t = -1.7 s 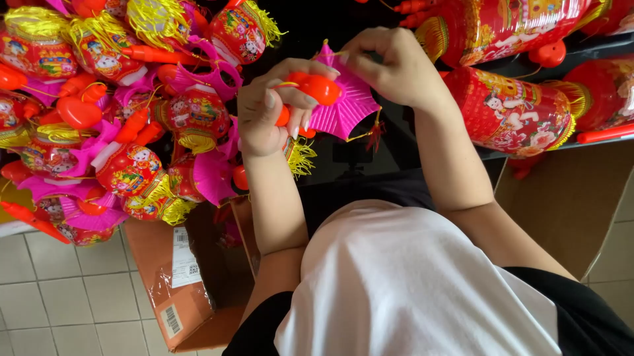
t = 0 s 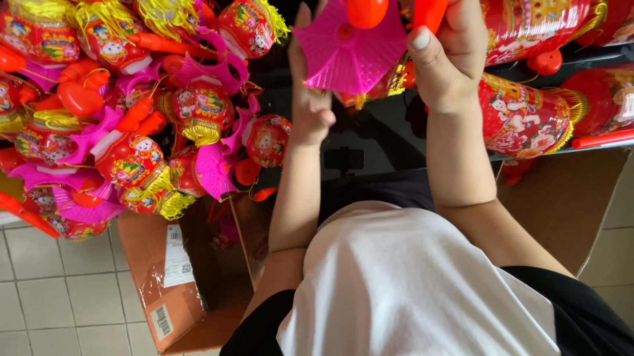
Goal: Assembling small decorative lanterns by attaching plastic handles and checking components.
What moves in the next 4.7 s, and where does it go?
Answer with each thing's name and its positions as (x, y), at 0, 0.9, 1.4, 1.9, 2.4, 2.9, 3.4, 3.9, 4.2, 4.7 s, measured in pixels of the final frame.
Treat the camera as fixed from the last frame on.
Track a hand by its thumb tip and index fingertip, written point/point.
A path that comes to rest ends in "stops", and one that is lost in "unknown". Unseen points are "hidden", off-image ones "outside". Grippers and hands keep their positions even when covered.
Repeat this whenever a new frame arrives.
small red lantern with pink roof: (352, 54) (305, 42) (300, 45) (324, 43) (310, 45) (339, 74) (361, 81) (360, 74) stops
red plastic lantern handle: (429, 14) (385, 26) (377, 43) (393, 37) (362, 56) (393, 55) (399, 69) (412, 70) (401, 74) (409, 76)
left hand: (323, 114)/(299, 20) (326, 75)/(308, 64) (327, 80)/(299, 63) (338, 86)/(323, 72) (339, 87)/(349, 96) (348, 123)/(354, 131) (355, 141)/(362, 149) (369, 122)/(354, 92) (346, 112)/(352, 122) (370, 117)/(327, 66)
right hand: (426, 34)/outside (380, 46)/(374, 36) (374, 58)/(374, 26) (354, 73)/(377, 22) (334, 88)/(345, 40) (358, 100)/(356, 58) (371, 113)/(357, 73) (359, 114)/(354, 75) (359, 108)/(360, 73) (377, 96)/(372, 60)

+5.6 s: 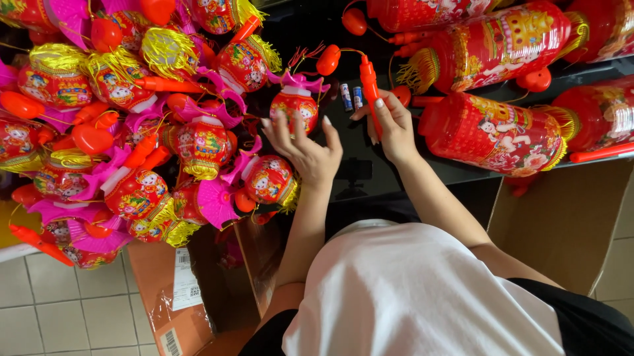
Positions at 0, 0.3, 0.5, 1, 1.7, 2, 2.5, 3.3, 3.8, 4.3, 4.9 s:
small red lantern with pink roof: (294, 109) (274, 121) stops
red plastic lantern handle: (371, 94) (374, 94) (375, 92) (365, 103) (361, 107) (352, 99) (356, 101) (350, 95) stops
left hand: (325, 117)/(296, 111) (363, 107)/(358, 100) (360, 79)/(370, 71) (360, 93)/(369, 76) (354, 101)/(365, 86) (340, 92)/(350, 76) (339, 93)/(348, 77) (332, 87)/(342, 70) stops
right hand: (380, 101)/(367, 88) (375, 105)/(373, 93) (381, 97)/(368, 90) (373, 105)/(361, 118) (365, 108)/(360, 129) (361, 114)/(354, 118) (358, 118)/(364, 102) (372, 109)/(367, 121) (367, 116)/(360, 134) (351, 125)/(360, 120) (357, 120)/(358, 124)

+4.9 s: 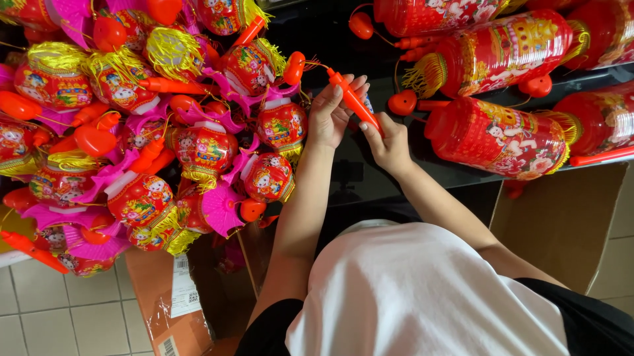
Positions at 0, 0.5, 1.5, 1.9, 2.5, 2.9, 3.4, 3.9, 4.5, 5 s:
red plastic lantern handle: (356, 103) (352, 102) (354, 102) (351, 104) (348, 105) (359, 103) (354, 101) (331, 98) (338, 100) (341, 102)
blue and white AA battery: hidden hidden hidden hidden hidden hidden hidden (350, 89) (353, 57) hidden
left hand: (339, 87)/(350, 75) (335, 89)/(347, 76) (328, 90)/(349, 73) (329, 88)/(345, 78) (328, 93)/(343, 80) (320, 83)/(337, 79) (347, 95)/(351, 89) (320, 79)/(334, 88) (326, 81)/(337, 87) (331, 84)/(337, 90)
right hand: (364, 124)/(365, 127) (364, 125)/(361, 140) (372, 120)/(363, 132) (360, 129)/(362, 128) (361, 127)/(356, 135) (364, 120)/(368, 114) (352, 127)/(357, 109) (353, 93)/(357, 81) (355, 55)/(359, 38) (353, 69)/(351, 47)

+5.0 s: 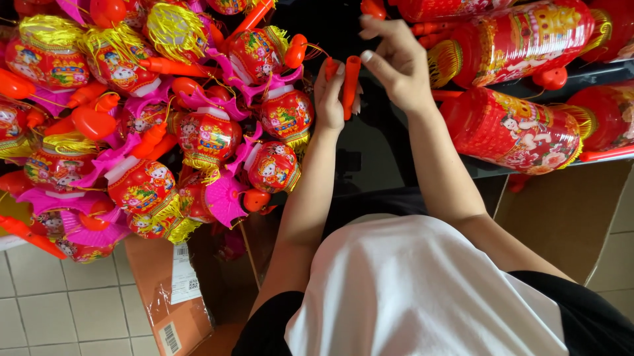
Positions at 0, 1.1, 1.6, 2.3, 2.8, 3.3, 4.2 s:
blue and white AA battery: hidden (386, 53) (368, 66) (353, 56) hidden hidden hidden
left hand: (341, 67)/(347, 75) (342, 68)/(349, 75) (352, 73)/(355, 82) (338, 59)/(349, 58) (335, 62)/(336, 51) (345, 62)/(345, 53) (351, 64)/(346, 51)
right hand: (366, 51)/(366, 27) (392, 51)/(392, 31) (379, 53)/(366, 55) (349, 90)/(355, 62) (357, 89)/(363, 66) (356, 88)/(364, 66) (353, 92)/(364, 76)

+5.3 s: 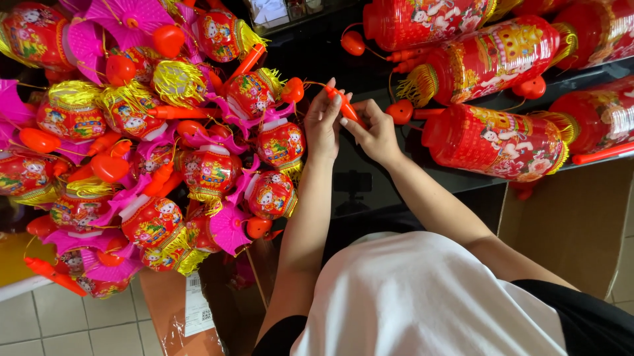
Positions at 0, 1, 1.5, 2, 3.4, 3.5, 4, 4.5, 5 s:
right hand: (343, 120)/(349, 109) (351, 116)/(345, 118) (347, 118)/(350, 111) (352, 113)/(347, 115) (351, 115)/(346, 113) (348, 119)/(348, 112) (354, 112)/(355, 117) (350, 119)/(348, 114) (350, 120)/(349, 112)

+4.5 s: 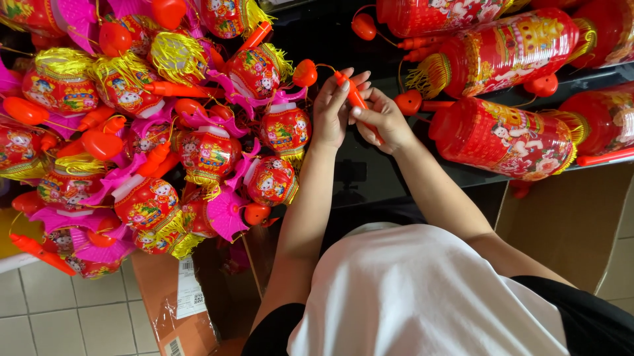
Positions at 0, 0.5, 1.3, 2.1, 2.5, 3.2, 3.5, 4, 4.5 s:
right hand: (356, 106)/(354, 101) (357, 107)/(356, 100) (356, 107)/(360, 99) (373, 94)/(364, 104) (367, 100)/(361, 101) (369, 93)/(356, 99) (370, 93)/(355, 95) (366, 94)/(355, 101) (364, 94)/(355, 110)

